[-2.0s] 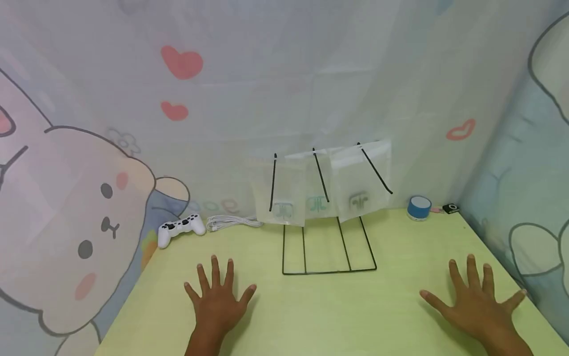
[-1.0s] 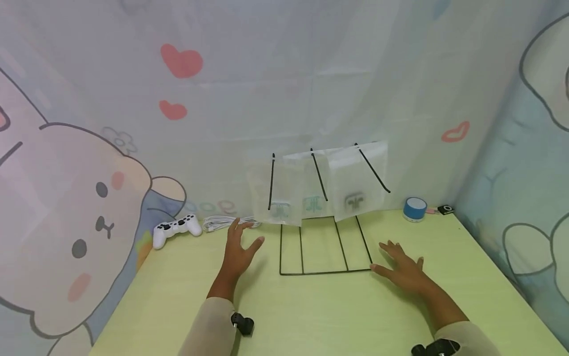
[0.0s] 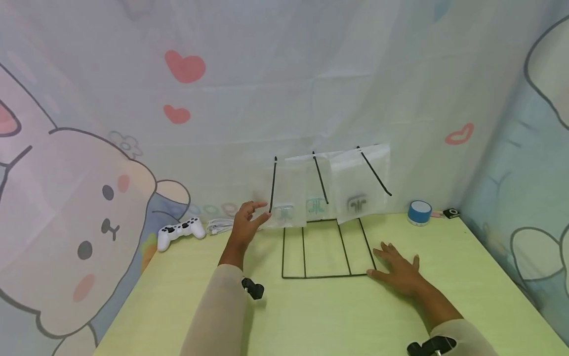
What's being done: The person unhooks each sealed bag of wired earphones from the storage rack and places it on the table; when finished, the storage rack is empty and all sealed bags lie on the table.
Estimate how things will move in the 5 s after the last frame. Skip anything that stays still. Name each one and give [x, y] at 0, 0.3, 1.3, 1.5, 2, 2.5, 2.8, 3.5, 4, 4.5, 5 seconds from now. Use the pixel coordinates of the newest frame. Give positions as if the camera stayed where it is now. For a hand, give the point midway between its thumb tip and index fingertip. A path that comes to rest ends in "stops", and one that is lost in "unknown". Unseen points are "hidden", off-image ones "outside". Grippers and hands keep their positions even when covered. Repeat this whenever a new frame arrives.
sealed bag with light blue earphones: [279, 195] [279, 200] [272, 210] [272, 213] [270, 222] [264, 231] [262, 235] [259, 244] [260, 248] [260, 251] [260, 255]
left hand: [269, 208] [275, 211] [270, 214] [268, 216] [264, 222] [259, 231] [257, 235] [254, 247] [253, 251] stops

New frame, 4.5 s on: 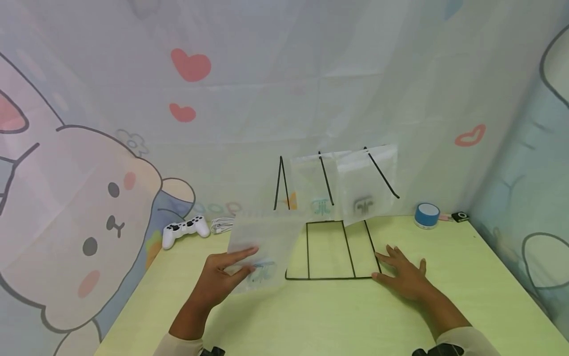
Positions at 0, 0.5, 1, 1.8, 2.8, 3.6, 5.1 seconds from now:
sealed bag with light blue earphones: [264, 251] [264, 255] [258, 253] [256, 252] [253, 263] [254, 266] [245, 262]
left hand: [257, 255] [256, 256] [250, 250] [251, 245] [248, 258] [245, 260] [282, 222]

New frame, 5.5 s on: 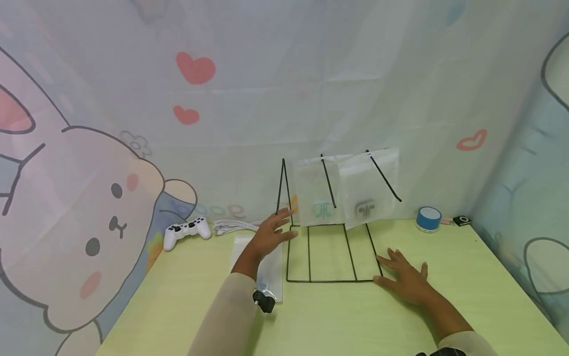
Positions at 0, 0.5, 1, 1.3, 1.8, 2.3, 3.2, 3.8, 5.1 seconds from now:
sealed bag with mint green earphones: [322, 190] [322, 190] [323, 191] [323, 194] [323, 198] [319, 207] [317, 220] [320, 228] [323, 244]
left hand: [294, 219] [304, 209] [317, 214] [321, 211] [320, 211] [317, 213] [312, 221] [312, 229] [313, 246]

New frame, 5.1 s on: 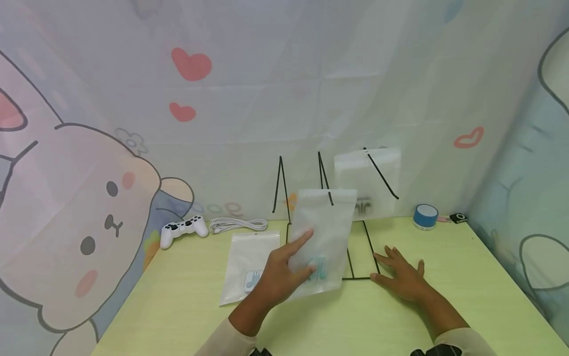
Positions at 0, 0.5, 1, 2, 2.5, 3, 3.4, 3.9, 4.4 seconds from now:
sealed bag with mint green earphones: [320, 242] [321, 247] [323, 252] [312, 258] [299, 257] [281, 257] [263, 254] [243, 255] [227, 260]
left hand: [310, 245] [310, 250] [310, 256] [300, 256] [289, 251] [272, 250] [255, 247] [236, 247] [221, 251]

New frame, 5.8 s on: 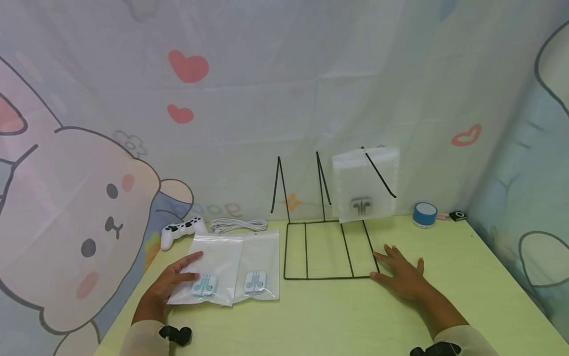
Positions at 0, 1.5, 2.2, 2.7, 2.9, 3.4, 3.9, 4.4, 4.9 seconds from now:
left hand: [205, 259] [205, 266] [220, 253] [242, 245] [252, 243] [273, 243] [293, 246] [314, 253] [318, 257]

